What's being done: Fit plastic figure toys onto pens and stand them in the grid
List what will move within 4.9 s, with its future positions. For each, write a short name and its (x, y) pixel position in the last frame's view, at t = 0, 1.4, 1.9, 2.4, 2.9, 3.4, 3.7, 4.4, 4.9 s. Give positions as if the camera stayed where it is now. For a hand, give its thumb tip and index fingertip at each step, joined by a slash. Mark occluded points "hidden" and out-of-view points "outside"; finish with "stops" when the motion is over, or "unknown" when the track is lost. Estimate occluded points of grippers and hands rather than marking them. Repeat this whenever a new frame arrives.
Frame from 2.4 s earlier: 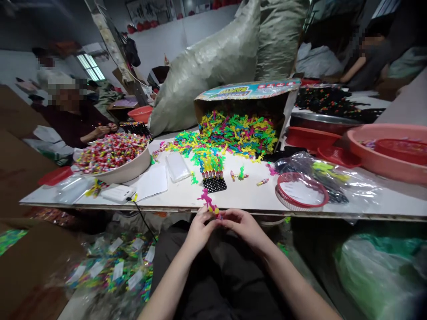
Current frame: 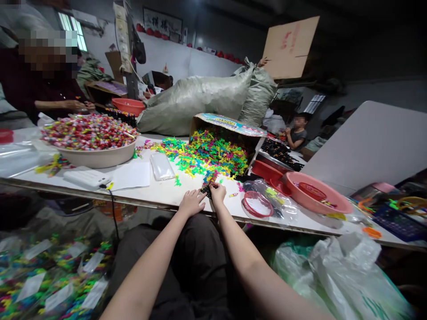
right hand: (212, 184)/(211, 184) (213, 184)/(218, 182) (211, 184)/(215, 184) (212, 186)/(215, 185) (214, 183)/(219, 178) (213, 182)/(214, 181) stops

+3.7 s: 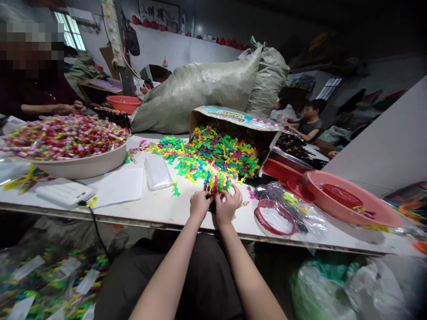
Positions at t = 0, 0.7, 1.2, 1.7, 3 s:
right hand: (220, 193)/(219, 193) (220, 194)/(219, 194) (219, 194)/(219, 194) (221, 193)/(220, 194) (222, 199)/(229, 194)

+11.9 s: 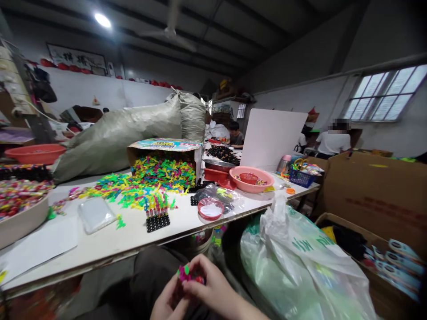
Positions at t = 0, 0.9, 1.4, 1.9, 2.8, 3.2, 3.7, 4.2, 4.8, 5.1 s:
patterned pen with yellow tip: hidden (195, 280) (210, 265) (209, 256) (205, 260) (209, 265) (210, 268) (211, 269) (210, 262) (204, 264)
magenta plastic figure toy: (187, 275) (171, 278) (182, 284) (184, 279) (181, 282) (186, 282) (188, 284) (190, 285) (189, 283) (186, 288)
right hand: (184, 289)/(186, 275) (188, 284)/(190, 273) (195, 274)/(197, 265) (203, 258)/(202, 255) (198, 270)/(200, 252) (199, 278)/(200, 267) (201, 280)/(201, 270) (201, 281)/(203, 272) (203, 274)/(203, 265) (197, 278)/(197, 268)

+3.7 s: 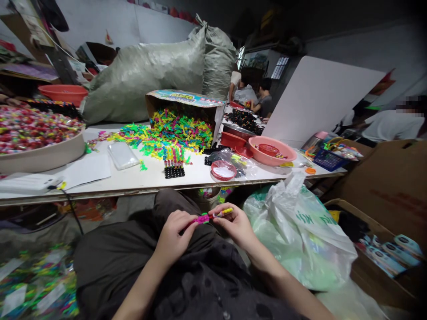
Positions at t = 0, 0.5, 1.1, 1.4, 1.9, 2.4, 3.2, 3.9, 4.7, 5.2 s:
patterned pen with yellow tip: (222, 212) (223, 214) (223, 208) (217, 209) (215, 211) (215, 211) (206, 205) (195, 177) (188, 162) (183, 164)
magenta plastic figure toy: (201, 220) (202, 220) (202, 219) (199, 222) (200, 223) (203, 222) (191, 228) (193, 161) (195, 156) (186, 155)
left hand: (197, 223)/(201, 222) (199, 222)/(202, 223) (202, 222)/(204, 221) (203, 223)/(204, 226) (204, 227)/(200, 236) (205, 226)/(202, 236) (185, 212)/(198, 225) (172, 175)/(173, 169) (171, 174)/(169, 168) (174, 173)/(174, 169)
right hand: (213, 219)/(214, 213) (213, 220)/(215, 214) (216, 215)/(216, 209) (210, 217)/(211, 210) (209, 220)/(209, 214) (208, 220)/(209, 214) (205, 209)/(203, 205) (197, 176)/(194, 180) (185, 164)/(188, 165) (182, 164)/(183, 166)

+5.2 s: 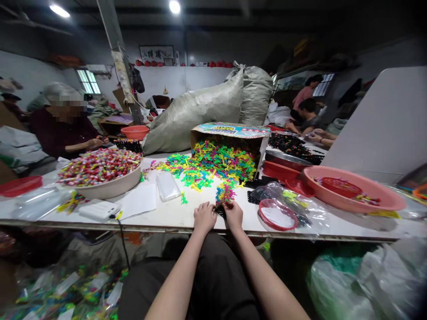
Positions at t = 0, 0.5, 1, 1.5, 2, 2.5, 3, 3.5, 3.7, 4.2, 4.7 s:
black grid pen stand: (221, 210) (219, 211) (216, 214) (220, 211) (216, 215) (217, 214) (212, 217) stops
patterned pen with yellow tip: (225, 203) (226, 204) (219, 205) (224, 202) (219, 204) (223, 205) (215, 204) stops
magenta plastic figure toy: (229, 193) (227, 193) (221, 194) (222, 192) (217, 194) (220, 195) (214, 195) stops
left hand: (214, 213)/(214, 207) (215, 213)/(215, 208) (212, 210)/(205, 205) (212, 208)/(209, 206) stops
right hand: (224, 204)/(225, 205) (224, 206)/(224, 206) (220, 208)/(218, 206) (227, 205)/(226, 200) (222, 209)/(222, 204) (226, 207)/(225, 205) (216, 203)/(216, 204) stops

